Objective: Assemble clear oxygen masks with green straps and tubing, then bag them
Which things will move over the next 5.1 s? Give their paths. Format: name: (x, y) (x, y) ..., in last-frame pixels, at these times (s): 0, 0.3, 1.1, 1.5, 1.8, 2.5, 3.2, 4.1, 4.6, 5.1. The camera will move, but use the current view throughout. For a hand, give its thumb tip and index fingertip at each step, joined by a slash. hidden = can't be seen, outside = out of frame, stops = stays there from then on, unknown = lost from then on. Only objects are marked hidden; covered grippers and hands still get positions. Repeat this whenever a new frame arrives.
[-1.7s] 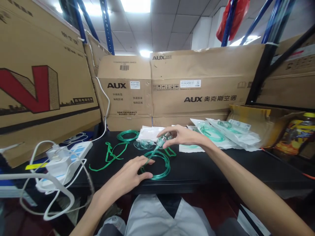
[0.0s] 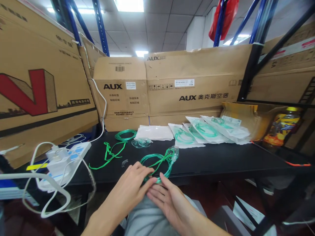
clear oxygen mask with green strap and coiled tubing: (158, 165) (158, 169) (185, 176) (188, 175) (191, 173) (225, 184) (227, 191) (197, 185) (185, 177) (180, 177)
white packaging bag: (155, 132) (155, 132) (154, 132) (154, 132) (153, 126) (166, 158) hidden (164, 152) (156, 157) (151, 158)
left hand: (155, 179)/(156, 174) (158, 199)/(164, 192) (170, 139)/(168, 137) (167, 136)/(166, 134) (161, 122)/(161, 121) (165, 179)/(166, 165) unknown
right hand: (159, 172)/(153, 180) (160, 177)/(156, 181) (192, 165)/(193, 177) (196, 164)/(195, 169) (199, 161)/(196, 159) (230, 167)/(224, 163) (229, 172)/(220, 166) (205, 167)/(201, 164) (194, 161)/(189, 162) (186, 163)/(182, 160)

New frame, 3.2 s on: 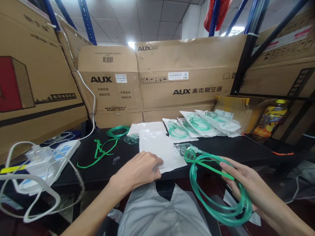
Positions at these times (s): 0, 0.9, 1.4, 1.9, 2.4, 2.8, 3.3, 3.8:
clear oxygen mask with green strap and coiled tubing: (217, 184) (188, 179) (176, 172) (171, 172) (168, 159) (174, 157) (177, 154) (171, 161)
white packaging bag: hidden (155, 148) (147, 153) (142, 155) (143, 152) (159, 145) (163, 148) (155, 155)
right hand: (219, 165)/(211, 159) (195, 161)/(192, 158) (186, 156)/(181, 157) (178, 158)/(174, 155) (174, 165)/(170, 162) (179, 167)/(174, 161) (179, 164)/(176, 163) (178, 164)/(172, 163)

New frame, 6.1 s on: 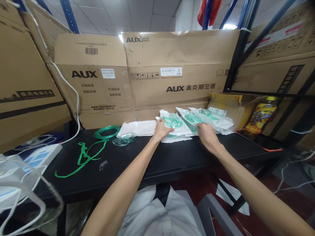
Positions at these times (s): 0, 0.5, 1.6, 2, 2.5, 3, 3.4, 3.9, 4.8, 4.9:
clear oxygen mask: (128, 138) (128, 138) (133, 141) (137, 145) (140, 146) (151, 147) (139, 161) (151, 150) stops
small metal nose clip: (104, 163) (104, 163) hidden hidden (128, 156) (129, 153) (132, 152) hidden hidden hidden
left hand: (172, 125)/(167, 120) (175, 131)/(163, 119) (104, 162)/(105, 165) (110, 155)/(111, 158) (123, 154)/(128, 153) (130, 155)/(130, 152) (130, 150)/(130, 154) (126, 155)/(127, 154) (132, 154)/(130, 157) (132, 155)/(131, 156)
right hand: (192, 130)/(196, 131) (185, 125)/(186, 122) (132, 137)/(131, 136) (129, 146)/(136, 144) (139, 152)/(138, 140) (154, 155)/(147, 142) (141, 171)/(140, 157) (151, 155)/(145, 143) (144, 163)/(144, 148) (145, 159)/(149, 147)

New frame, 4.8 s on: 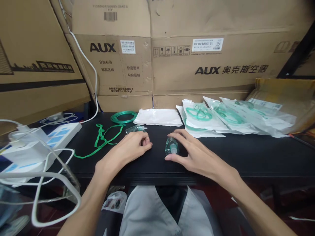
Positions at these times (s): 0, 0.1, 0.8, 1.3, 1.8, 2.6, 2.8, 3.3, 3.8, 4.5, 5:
clear oxygen mask: (172, 146) (171, 145) (173, 144) (176, 144) (177, 142) (177, 140) (177, 140) (177, 138) (181, 132) (186, 137) (187, 141)
small metal nose clip: hidden hidden hidden hidden (167, 138) (166, 138) (166, 137) (165, 135) (171, 124) (176, 127) (182, 130)
left hand: (151, 144)/(148, 147) (150, 144)/(149, 146) (156, 140)/(156, 141) (163, 141)/(172, 144) (171, 144)/(169, 136) (168, 142)/(167, 136) (169, 142)/(167, 136) (171, 141)/(168, 132) (169, 130)/(169, 119) (176, 130)/(176, 136) (180, 133)/(181, 135)
right hand: (167, 157)/(167, 139) (168, 152)/(171, 139) (174, 148)/(171, 140) (175, 145)/(172, 139) (176, 143)/(171, 137) (174, 142)/(171, 136) (174, 143)/(169, 136) (175, 143)/(170, 133) (182, 140)/(178, 125) (188, 126)/(182, 123) (188, 136)/(191, 134)

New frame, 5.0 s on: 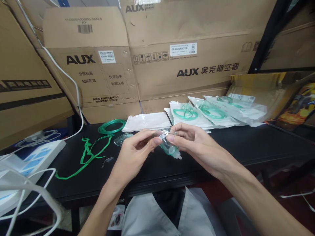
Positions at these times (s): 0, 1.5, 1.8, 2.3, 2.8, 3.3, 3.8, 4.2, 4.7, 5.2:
clear oxygen mask: (169, 146) (169, 144) (169, 144) (162, 144) (159, 146) (160, 148) (160, 151) (161, 152) (161, 152) (158, 145)
small metal nose clip: (164, 135) (165, 139) (165, 139) (163, 145) (161, 146) (161, 150) (161, 148) (163, 150) (162, 150) (158, 138)
left hand: (163, 138)/(164, 139) (163, 145)/(163, 142) (162, 142)/(158, 145) (164, 148)/(161, 145) (161, 146)/(160, 146) (161, 149)/(160, 152) (160, 149)/(159, 151) (162, 152)/(160, 153) (163, 146)/(164, 154) (158, 139)/(160, 142)
right hand: (167, 142)/(172, 138) (168, 144)/(170, 145) (168, 148)/(167, 143) (164, 154)/(169, 143) (162, 147)/(165, 147) (163, 152)/(163, 155) (166, 151)/(162, 154) (167, 144)/(165, 153) (164, 152)/(165, 155) (158, 147)/(158, 133)

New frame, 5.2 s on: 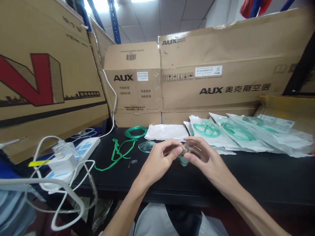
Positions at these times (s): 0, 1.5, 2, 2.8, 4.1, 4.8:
clear oxygen mask: (184, 155) (213, 139) (218, 143) (212, 151) (209, 153) (206, 150)
small metal nose clip: (184, 149) hidden (215, 138) hidden (205, 144) (203, 142)
green elastic strap: (116, 161) (173, 107) (182, 160) (171, 159) (167, 155) (168, 155)
left hand: (186, 150)/(186, 153) (163, 97)/(160, 100) (169, 146)/(164, 140) (201, 168)/(202, 175) (197, 155)/(197, 157) (200, 156)/(200, 154)
right hand: (185, 157)/(184, 145) (205, 142)/(203, 132) (212, 147)/(210, 137) (209, 153)/(205, 142) (209, 156)/(203, 149) (207, 154)/(201, 144)

